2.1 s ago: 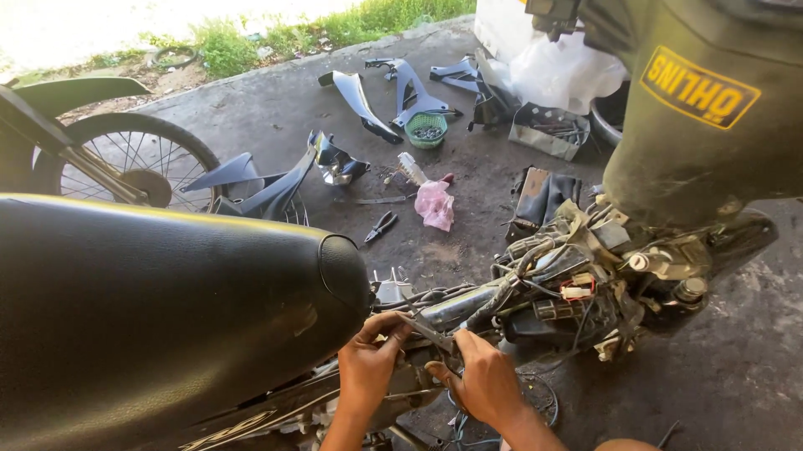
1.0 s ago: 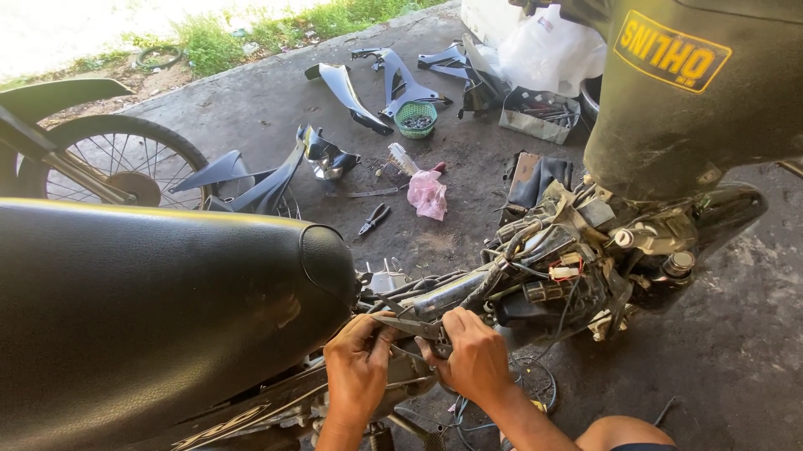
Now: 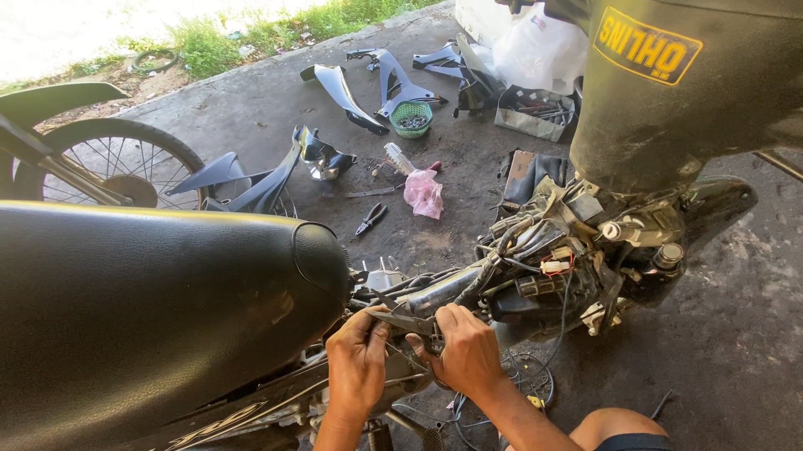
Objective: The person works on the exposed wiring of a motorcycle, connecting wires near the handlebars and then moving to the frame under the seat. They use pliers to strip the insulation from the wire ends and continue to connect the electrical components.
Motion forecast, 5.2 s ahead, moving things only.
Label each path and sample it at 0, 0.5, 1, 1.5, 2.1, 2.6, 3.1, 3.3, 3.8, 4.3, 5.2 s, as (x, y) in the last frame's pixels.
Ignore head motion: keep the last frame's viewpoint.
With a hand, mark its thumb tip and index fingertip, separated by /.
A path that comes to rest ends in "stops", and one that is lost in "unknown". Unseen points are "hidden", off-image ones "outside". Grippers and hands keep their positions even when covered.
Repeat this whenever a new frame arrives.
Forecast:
metal scissors: (420, 326) (422, 323) (424, 324) (423, 325) (421, 326) (423, 328) (422, 329) (422, 327) (423, 325) (422, 339) (443, 318)
thin black wire: (404, 356) (401, 379) (403, 378) (400, 386) (397, 387) (396, 388) (397, 388) (397, 387) (397, 386) (393, 390) (414, 363)
left hand: (384, 320)/(386, 309) (386, 322)/(391, 315) (389, 320)/(395, 318) (383, 320)/(390, 314) (380, 317)/(395, 324) (384, 318)/(400, 316) (380, 319)/(399, 315) (383, 318)/(399, 319) (381, 320)/(396, 315) (393, 327)/(394, 330) (409, 311)/(385, 333)
right hand: (408, 334)/(443, 329) (412, 333)/(446, 327) (408, 332)/(449, 330) (411, 332)/(442, 325) (407, 334)/(440, 328) (413, 330)/(443, 331) (410, 334)/(440, 331) (411, 333)/(442, 330) (414, 334)/(442, 327) (402, 349)/(423, 346) (426, 315)/(435, 337)

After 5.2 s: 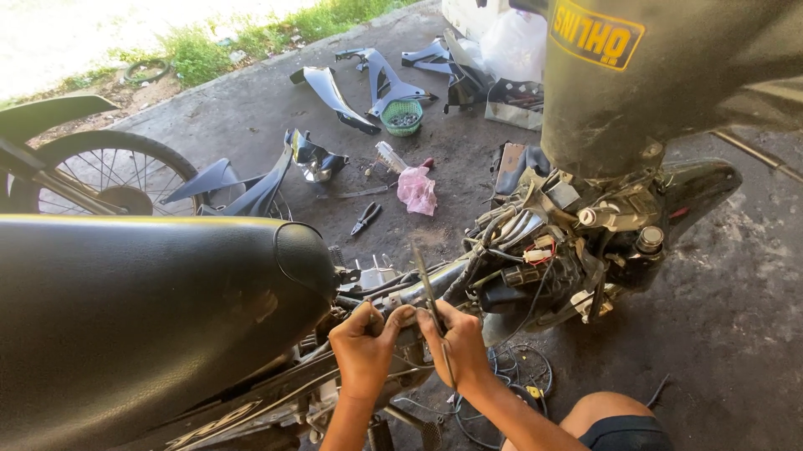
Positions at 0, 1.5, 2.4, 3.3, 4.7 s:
thin black wire: (408, 361) hidden (372, 319) (372, 324) (380, 330)
left hand: (402, 309)/(378, 332) (372, 312)/(370, 295) (349, 311)/(359, 306) (359, 305)/(365, 302) (357, 300)/(362, 301)
right hand: (418, 313)/(429, 335) (580, 352)/(579, 336) (372, 304)/(372, 306) (370, 310)/(366, 308) (370, 307)/(365, 304)

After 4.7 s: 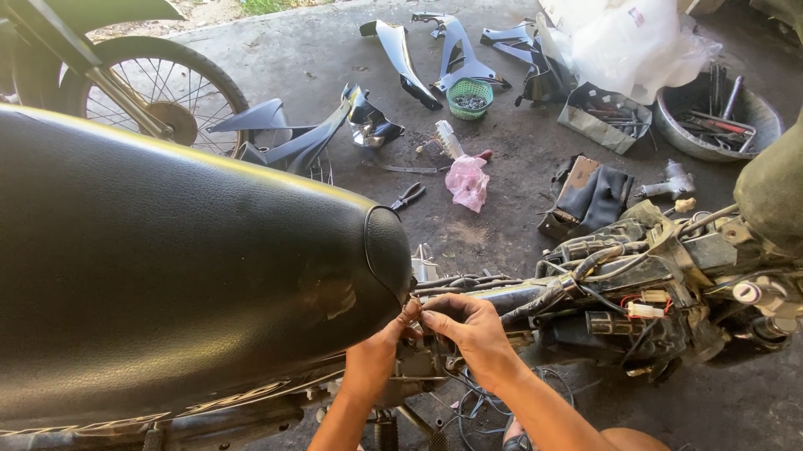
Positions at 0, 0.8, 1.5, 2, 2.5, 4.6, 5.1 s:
thin black wire: (433, 345) (433, 349) (436, 350) (444, 342) (443, 296) (451, 332) (456, 325)
left hand: (415, 306)/(416, 306) (414, 306)/(417, 302) (416, 307)/(424, 308) (432, 317)/(425, 292) (407, 286)/(419, 284) (453, 278)/(454, 282) (449, 274)/(454, 276)
right hand: (427, 316)/(420, 311) (426, 314)/(419, 310) (434, 306)/(426, 301) (443, 298)/(433, 294) (455, 284)/(453, 271) unknown

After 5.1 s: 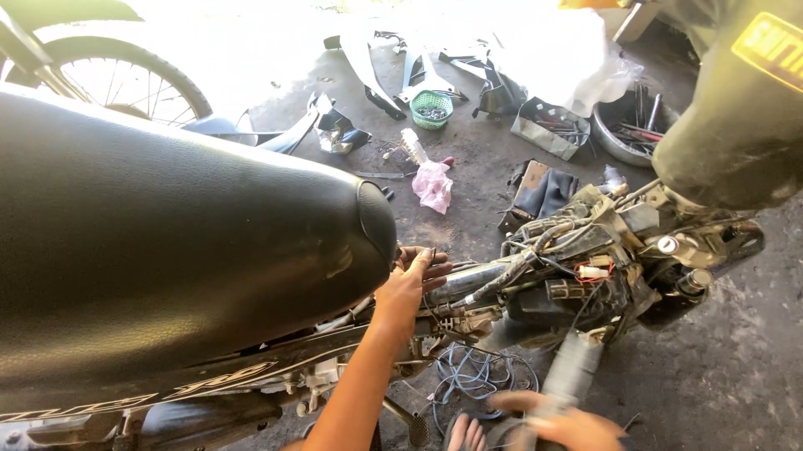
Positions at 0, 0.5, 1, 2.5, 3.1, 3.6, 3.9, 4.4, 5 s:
metal scissors: (567, 382) (449, 317) (439, 314) (460, 296) hidden hidden hidden hidden hidden
thin black wire: (432, 294) (427, 268) (426, 274) (445, 317) (438, 301) (425, 312) (427, 311) (450, 314) (443, 318)
left hand: (425, 249)/(429, 252) (420, 240)/(422, 243) (421, 247)/(424, 246) (446, 269)/(445, 273) (431, 267)/(431, 258) (436, 275)/(429, 270) (437, 274)/(431, 277) (451, 300)/(449, 296) (439, 299)/(432, 302)
right hand: (537, 420)/(503, 402) (458, 372)/(433, 324) (437, 333)/(433, 342) (465, 297)/(437, 307) (472, 388)/(483, 392) (475, 388)/(484, 394) (473, 386)/(483, 389) (451, 319)/(439, 308) (444, 322)/(456, 323)

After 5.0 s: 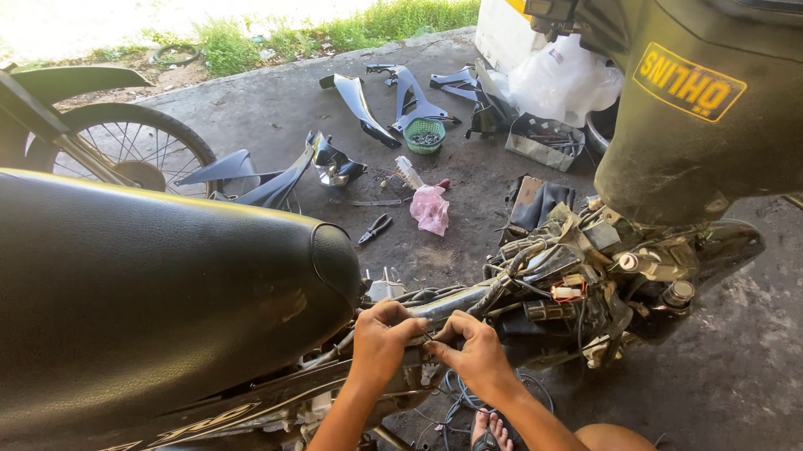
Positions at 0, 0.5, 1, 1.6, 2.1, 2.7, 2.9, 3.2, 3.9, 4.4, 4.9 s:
thin black wire: (427, 341) (427, 336) (428, 336) (426, 338) (428, 337) (431, 337) (426, 333) (397, 313) (378, 302) (374, 303) (371, 304)
left hand: (421, 322)/(416, 325) (411, 322)/(416, 304) (419, 330)/(412, 325) (414, 339)/(418, 315) (414, 329)/(411, 337) (423, 335)/(418, 327) (420, 331)/(416, 327) (371, 303)/(384, 308) (353, 310)/(344, 290) (338, 329)/(334, 314) (332, 373)/(331, 359)
right hand: (427, 345)/(441, 345) (435, 340)/(438, 333) (434, 340)/(441, 334) (432, 344)/(437, 336) (434, 342)/(443, 335) (434, 346)/(434, 329) (435, 343)/(433, 324) (419, 322)/(414, 308) (373, 296)/(374, 297) (368, 284)/(367, 287) (374, 286)/(375, 289)

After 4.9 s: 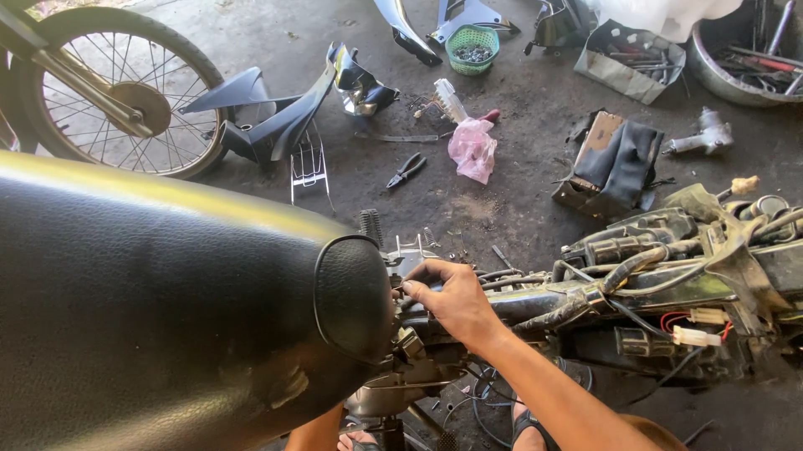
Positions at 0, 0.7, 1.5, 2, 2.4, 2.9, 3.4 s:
thin black wire: (399, 291) (397, 294) (400, 305) stops
left hand: (352, 355)/(351, 339) (351, 350)/(351, 337) (356, 338)/(357, 328) (366, 296)/(367, 288) (378, 295)/(379, 288) (395, 313)/(391, 303) (392, 306)/(387, 297)
right hand: (406, 287)/(407, 288) (407, 297)/(412, 298) (407, 305)/(414, 303) (410, 306)/(418, 303) (413, 307)/(420, 301) stops

